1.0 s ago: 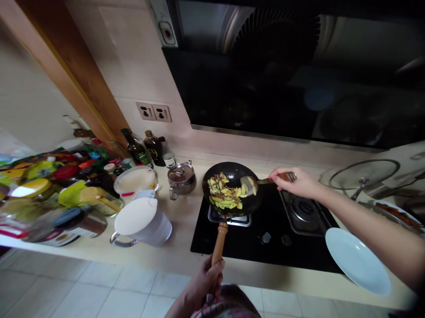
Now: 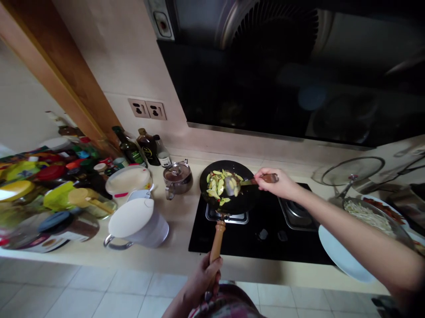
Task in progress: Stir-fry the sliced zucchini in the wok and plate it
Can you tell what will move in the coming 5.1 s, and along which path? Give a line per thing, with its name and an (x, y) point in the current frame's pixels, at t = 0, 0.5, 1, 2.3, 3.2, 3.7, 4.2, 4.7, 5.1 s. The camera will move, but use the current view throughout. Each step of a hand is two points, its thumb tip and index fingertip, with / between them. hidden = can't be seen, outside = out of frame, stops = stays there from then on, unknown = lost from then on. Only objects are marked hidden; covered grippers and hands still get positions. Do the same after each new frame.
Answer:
metal spatula with wooden handle: (252, 182) (254, 178) (273, 223) (265, 216) (262, 221) (267, 212) (271, 209) (275, 207) (267, 200)
right hand: (255, 179)/(256, 179) (258, 185)/(254, 182) (285, 241)/(274, 241) (276, 230)/(272, 224) (270, 229)/(266, 224) (286, 227)/(282, 224) (277, 211)/(273, 209) (290, 217)/(286, 214) (276, 211)/(272, 207)

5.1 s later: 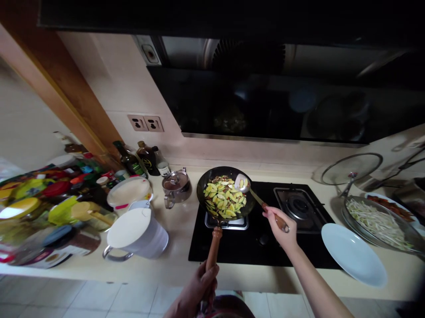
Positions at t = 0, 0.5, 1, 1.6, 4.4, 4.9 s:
metal spatula with wooden handle: (261, 203) (255, 197) (247, 178) (258, 176) (238, 219) (238, 219)
clear plastic pitcher with white lid: (137, 234) (137, 234) (137, 234) (137, 234) (60, 277) (71, 248)
small clear salt box with flip lid: (140, 205) (140, 205) (140, 205) (140, 205) (138, 212) (145, 216)
small white plastic spoon: hidden hidden hidden hidden (149, 198) (158, 204)
left hand: (219, 261)/(216, 269) (218, 261)/(214, 269) (216, 259)/(213, 266) (218, 260)/(214, 266) (45, 275)/(58, 272) (54, 254)/(49, 257)
right hand: (270, 214)/(267, 210) (262, 209)/(260, 203) (250, 181)/(247, 179) (261, 174)/(260, 177) (139, 229)/(155, 207) (138, 229)/(154, 210)

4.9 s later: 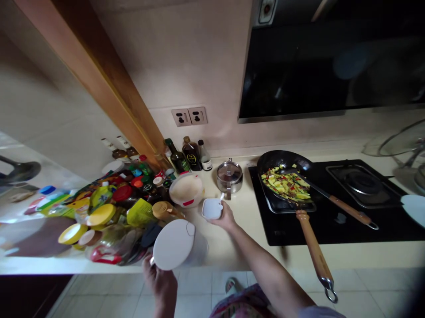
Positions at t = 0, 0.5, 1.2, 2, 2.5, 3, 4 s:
clear plastic pitcher with white lid: (179, 246) (189, 237) stops
small clear salt box with flip lid: (212, 210) (224, 216) (244, 227) stops
small white plastic spoon: (222, 197) (232, 209) (253, 231) (253, 230) (253, 229) (253, 228) (307, 182)
left hand: (164, 252)/(159, 256) (215, 275)/(210, 270) (237, 227)/(234, 220) (236, 236)/(232, 230) (234, 240)/(231, 235) (234, 239)/(231, 234) (235, 246)/(229, 240)

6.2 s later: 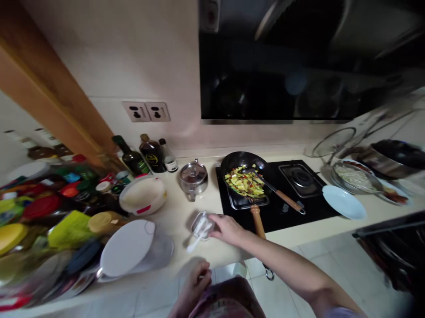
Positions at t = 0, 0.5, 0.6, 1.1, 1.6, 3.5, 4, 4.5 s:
small white plastic spoon: (195, 244) (169, 286) (164, 295) outside hidden (173, 298) (206, 230) (205, 231)
left hand: (209, 270)/(209, 268) (197, 247)/(198, 245) (193, 257)/(194, 255) outside outside unknown
right hand: (208, 235)/(205, 222) (212, 265)/(210, 261) (210, 274)/(209, 270) outside outside outside (210, 233)/(210, 241) (206, 250)/(211, 232)

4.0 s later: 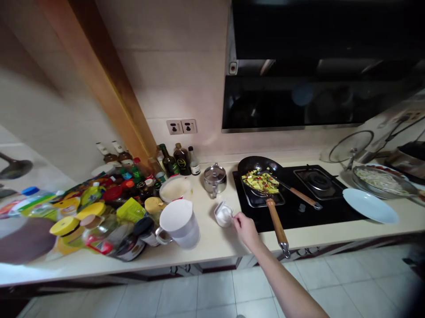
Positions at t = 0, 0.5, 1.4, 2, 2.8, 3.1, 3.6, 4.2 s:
metal spatula with wooden handle: (294, 190) (294, 190) (297, 194) (304, 157) (292, 153) (290, 151) (289, 155) (299, 159)
right hand: (233, 218)/(233, 224) (230, 228)/(233, 216) (311, 208)/(305, 203) (308, 160)/(309, 164) (289, 149)/(288, 151) (290, 147)/(290, 149) (289, 143)/(291, 148) (292, 149)/(296, 150)

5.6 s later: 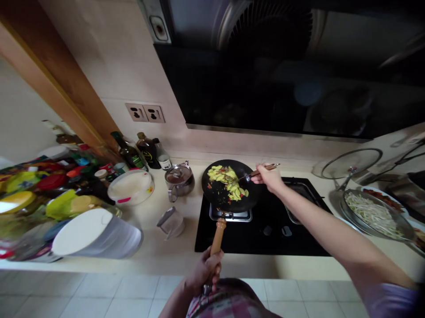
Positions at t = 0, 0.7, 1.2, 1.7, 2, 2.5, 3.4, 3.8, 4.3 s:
metal spatula with wooden handle: (251, 175) (253, 179) (245, 175) (247, 178) (261, 166) (258, 167) (258, 193) (253, 178) (248, 176)
right hand: (257, 164)/(259, 167) (257, 162)/(257, 166) (258, 166)/(256, 169) (251, 176)/(252, 177) (261, 166)/(262, 164) (260, 171)/(258, 170) (265, 203)/(257, 203) (256, 169)/(256, 171) (249, 165)/(251, 170)

